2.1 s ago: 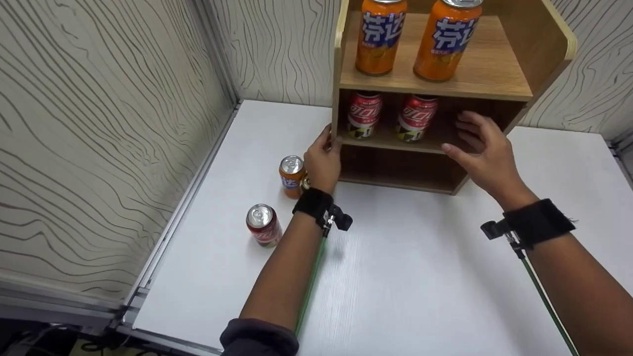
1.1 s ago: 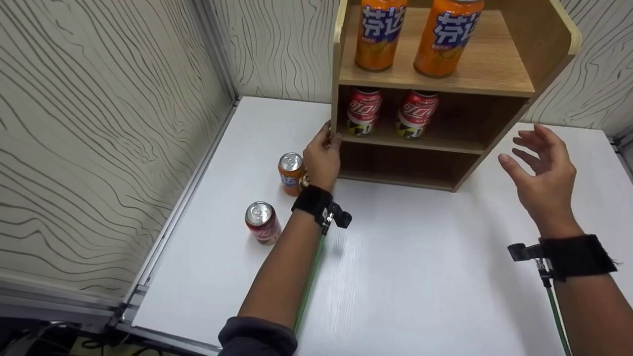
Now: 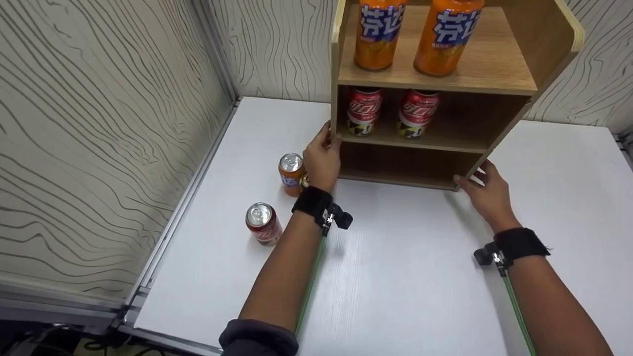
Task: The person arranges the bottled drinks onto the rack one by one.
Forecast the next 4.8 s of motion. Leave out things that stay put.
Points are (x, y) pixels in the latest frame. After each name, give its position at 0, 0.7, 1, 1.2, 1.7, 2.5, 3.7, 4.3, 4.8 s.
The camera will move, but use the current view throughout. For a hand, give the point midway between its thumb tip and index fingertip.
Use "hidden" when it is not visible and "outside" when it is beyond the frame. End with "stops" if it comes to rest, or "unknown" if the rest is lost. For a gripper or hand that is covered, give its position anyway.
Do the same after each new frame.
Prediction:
green can with gold top: hidden hidden hidden hidden (319, 251) (311, 236) (343, 215) (366, 180) (361, 164)
left hand: (342, 135) (346, 137) (343, 137) (338, 142) (343, 194) (317, 242) (353, 224) (373, 190) (368, 175)

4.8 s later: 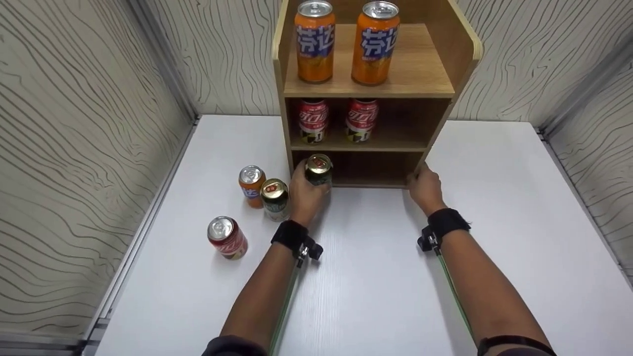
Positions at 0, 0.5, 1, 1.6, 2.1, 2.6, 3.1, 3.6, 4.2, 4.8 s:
left hand: (326, 180) (330, 175) (324, 170) (323, 167) (328, 166) (328, 167) (319, 174) (320, 178) (304, 183) (281, 194)

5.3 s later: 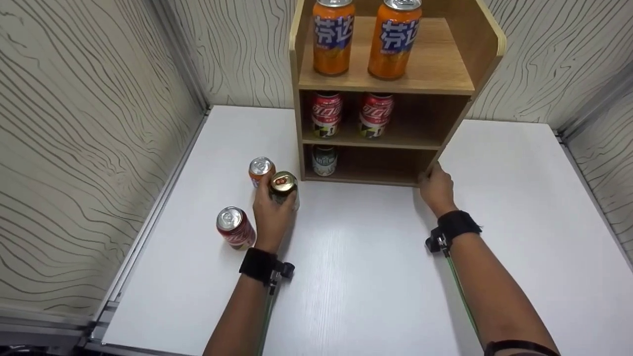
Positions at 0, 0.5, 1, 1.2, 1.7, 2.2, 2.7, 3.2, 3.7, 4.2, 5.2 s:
green can with gold top: (284, 188) (285, 188) (284, 188) (287, 189) (299, 184) (320, 185) (334, 180) (349, 173) (359, 166) (365, 164) (368, 158)
left hand: (291, 191) (296, 196) (296, 197) (296, 197) (310, 194) (329, 194) (342, 189) (356, 183) (367, 175) (371, 172) (376, 164)

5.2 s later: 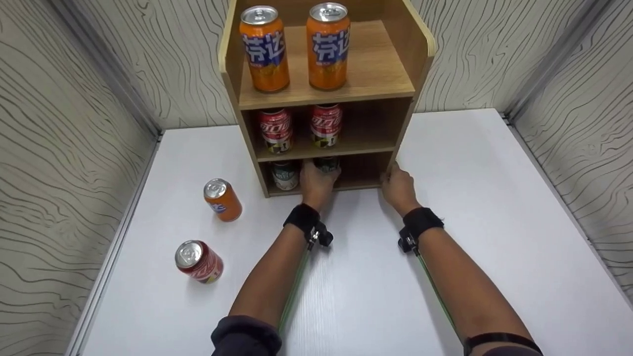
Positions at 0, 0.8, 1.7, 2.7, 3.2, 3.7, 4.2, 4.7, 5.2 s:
left hand: (337, 171) (334, 169) (330, 176) (318, 194) (285, 210) (242, 221) (203, 238) (202, 255) (204, 262)

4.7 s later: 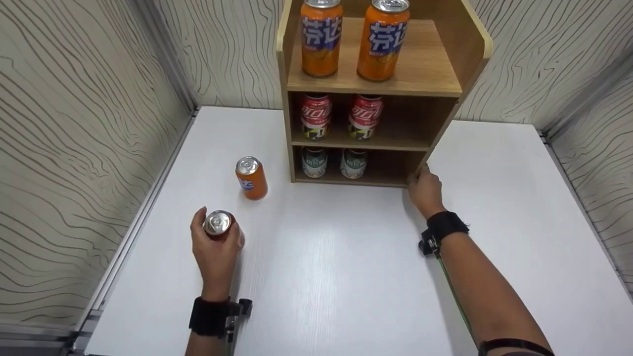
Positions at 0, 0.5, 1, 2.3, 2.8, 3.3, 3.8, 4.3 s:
red cola can: (223, 229) (224, 230) (224, 230) (274, 176) (314, 155) (343, 147) (364, 135) (382, 130)
left hand: (229, 226) (229, 233) (233, 238) (285, 183) (322, 165) (350, 159) (372, 148) (390, 143)

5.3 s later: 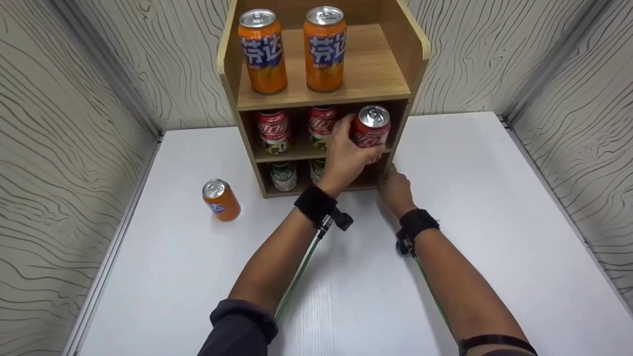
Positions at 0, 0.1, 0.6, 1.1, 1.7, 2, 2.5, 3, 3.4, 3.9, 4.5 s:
red cola can: (370, 129) (373, 127) (375, 120) (376, 118) (374, 116) (374, 115) (374, 117) (374, 120) stops
left hand: (378, 139) (379, 139) (383, 129) (384, 124) unknown

